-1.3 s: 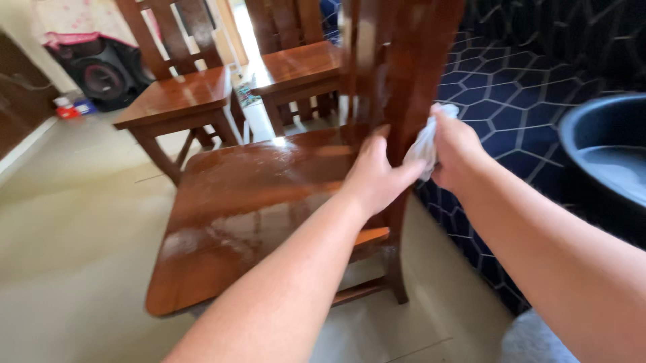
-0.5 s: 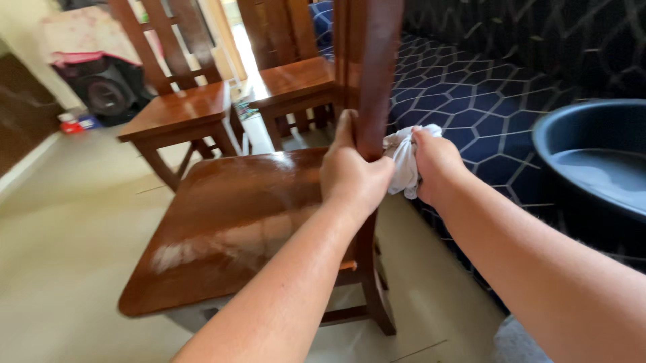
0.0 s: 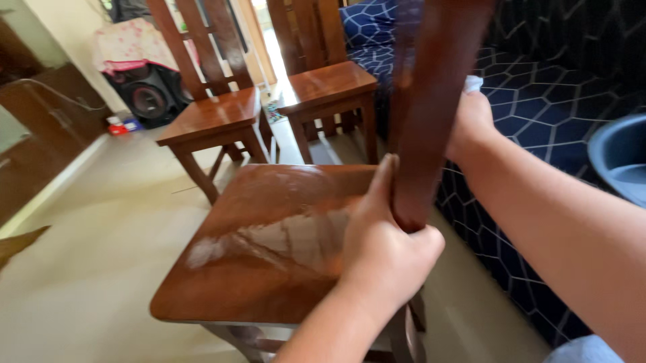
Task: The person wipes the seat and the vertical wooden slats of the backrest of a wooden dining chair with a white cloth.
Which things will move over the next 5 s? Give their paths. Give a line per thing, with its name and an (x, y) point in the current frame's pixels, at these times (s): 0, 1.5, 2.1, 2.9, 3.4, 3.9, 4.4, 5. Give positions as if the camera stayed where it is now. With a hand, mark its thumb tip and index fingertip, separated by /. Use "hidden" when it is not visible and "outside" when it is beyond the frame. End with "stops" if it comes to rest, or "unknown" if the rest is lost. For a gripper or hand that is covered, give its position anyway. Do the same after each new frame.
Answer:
wooden dining chair: (338, 217) (361, 181) (342, 185) (341, 173) (339, 178) (348, 175) (351, 174) (338, 178)
white cloth: (471, 84) (389, 144) (372, 139) (418, 117) (446, 103) (444, 114) (435, 139) (380, 144)
left hand: (422, 219)/(391, 151) (275, 210)/(267, 177) (250, 181)/(239, 182) (236, 168)/(233, 173) (235, 172)/(233, 178) (262, 166)/(258, 173) (265, 164)/(260, 166) (267, 161)/(258, 157)
right hand: (449, 81)/(430, 86) (404, 95)/(387, 113) (371, 121)/(368, 128) unknown

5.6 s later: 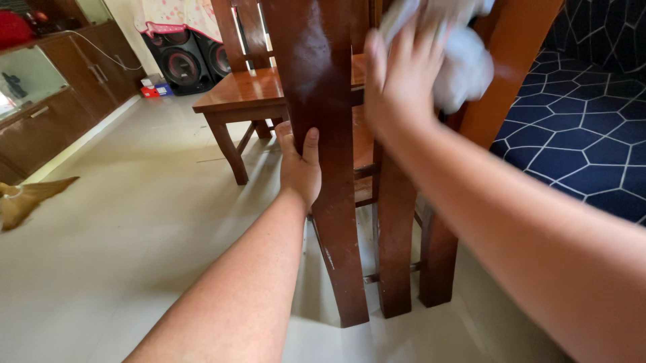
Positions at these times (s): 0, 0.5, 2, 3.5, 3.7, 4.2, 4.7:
wooden dining chair: (392, 161) (399, 165) (402, 84) (404, 80) (403, 78) (406, 70) (404, 72)
white cloth: (456, 55) (451, 32) outside outside outside outside outside
left hand: (312, 131)/(289, 123) (312, 139)/(291, 129) (277, 7)/(277, 30) (281, 16)/(281, 34) (279, 16)/(281, 33) (279, 12)/(282, 31) (276, 13)/(281, 36)
right hand: (372, 48)/(411, 12) (374, 58)/(404, 7) outside outside outside outside outside

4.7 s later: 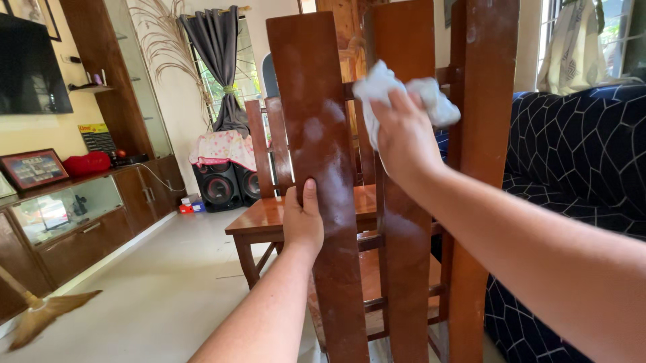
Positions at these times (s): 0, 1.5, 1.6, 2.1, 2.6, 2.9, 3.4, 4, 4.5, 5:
wooden dining chair: (404, 222) (416, 216) (414, 211) (411, 214) (412, 220) (415, 224) (408, 238) (409, 236) (410, 246) (409, 233)
white cloth: (402, 97) (340, 189) (338, 192) (333, 194) (344, 203) (352, 195) (355, 229) (368, 225) (400, 121) (437, 81)
left hand: (309, 182)/(311, 191) (273, 178)/(313, 174) (268, 180)/(313, 175) (265, 188)/(308, 184) (276, 172)/(304, 169) (286, 169)/(310, 169) (295, 172)/(309, 170) (299, 174)/(316, 179) stops
right hand: (382, 126)/(364, 101) (320, 225)/(309, 200) (317, 225)/(306, 199) (318, 222)/(306, 192) (318, 242)/(313, 219) (322, 238)/(322, 218) (320, 257)/(331, 220) (351, 242)/(365, 211) (394, 165)/(396, 127) (426, 87)/(443, 68)

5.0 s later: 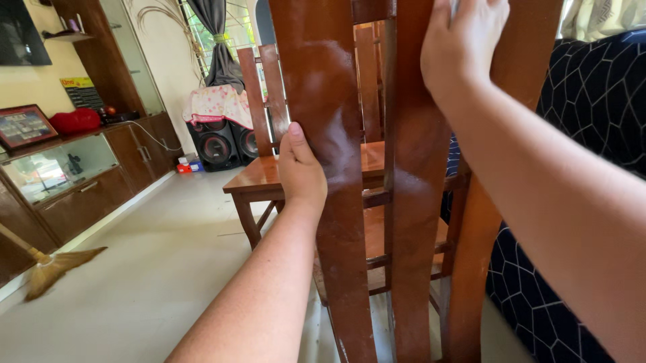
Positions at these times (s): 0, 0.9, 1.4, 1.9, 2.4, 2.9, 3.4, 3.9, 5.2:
wooden dining chair: (414, 192) (411, 192) (415, 189) (413, 188) (412, 178) (409, 178) (409, 179) (411, 182) (414, 206)
white cloth: (454, 6) (446, 85) (498, 45) (524, 51) outside outside outside (529, 19) (502, 186)
left hand: (295, 127)/(309, 134) (288, 132)/(297, 138) (288, 130)/(296, 133) (288, 132)/(297, 137) (286, 135)/(292, 138) (287, 136)/(295, 138) (286, 135)/(293, 137) (286, 134)/(299, 140) (291, 136)/(299, 137)
right hand: (441, 15)/outside (437, 90)/(444, 93) (496, 75)/(499, 56) (460, 71)/(496, 44) outside outside outside (484, 20)/(515, 13) (490, 175)/(507, 186)

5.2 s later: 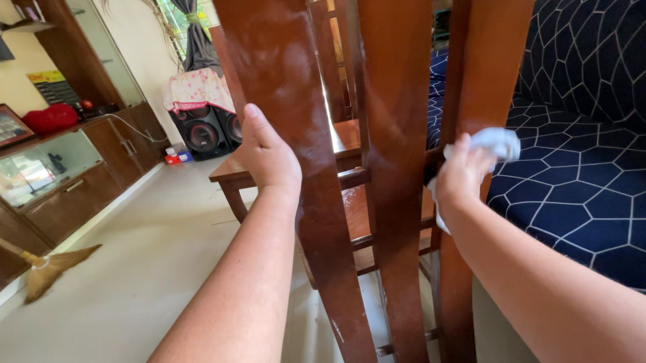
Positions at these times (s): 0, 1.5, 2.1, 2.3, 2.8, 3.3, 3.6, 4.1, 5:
wooden dining chair: (394, 176) (388, 185) (394, 186) (398, 182) (393, 192) (380, 190) (379, 193) (374, 201) (381, 202)
white cloth: (487, 149) (373, 226) (343, 187) (357, 256) (308, 125) (318, 190) (328, 211) (387, 128) (410, 145)
left hand: (253, 109)/(266, 111) (254, 105)/(275, 117) (252, 105)/(272, 108) (257, 105)/(272, 103) (264, 139)/(277, 135) (262, 144)/(277, 140) (273, 145)/(281, 139) (272, 147)/(279, 145) (291, 157)/(281, 153)
right hand: (473, 138)/(491, 149) (347, 190)/(341, 196) (341, 185)/(340, 184) (347, 199)/(347, 202) (316, 168)/(304, 147) (298, 245)/(302, 217) (303, 254)/(309, 217) (332, 152)/(367, 117) (366, 133)/(398, 136)

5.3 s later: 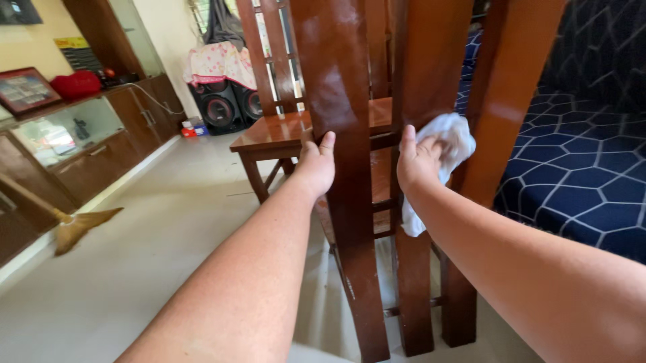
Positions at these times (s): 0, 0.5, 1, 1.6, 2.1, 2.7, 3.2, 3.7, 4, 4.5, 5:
wooden dining chair: (409, 171) (409, 172) (418, 160) (408, 176) (405, 177) (411, 181) (411, 199) (412, 208) (402, 209) stops
white cloth: (444, 144) (457, 122) (517, 103) (518, 158) (513, 139) (517, 172) (489, 216) (501, 211) (456, 189) (445, 190) (419, 231)
left hand: (330, 132)/(316, 127) (328, 143)/(314, 140) (328, 152)/(325, 162) (317, 143)/(315, 151) (318, 144)/(313, 150) (318, 137)/(314, 143) (312, 132)/(312, 149) (311, 134)/(313, 152) (310, 134)/(311, 151) stops
right hand: (405, 122)/(429, 125) (410, 122)/(432, 120) (477, 98)/(489, 95) (511, 119)/(517, 135) (496, 107)/(516, 120) (504, 139)/(511, 155) (512, 189)/(514, 192) (478, 188)/(492, 197) (425, 186)/(430, 184) (426, 191)/(434, 190) (433, 197)/(423, 203)

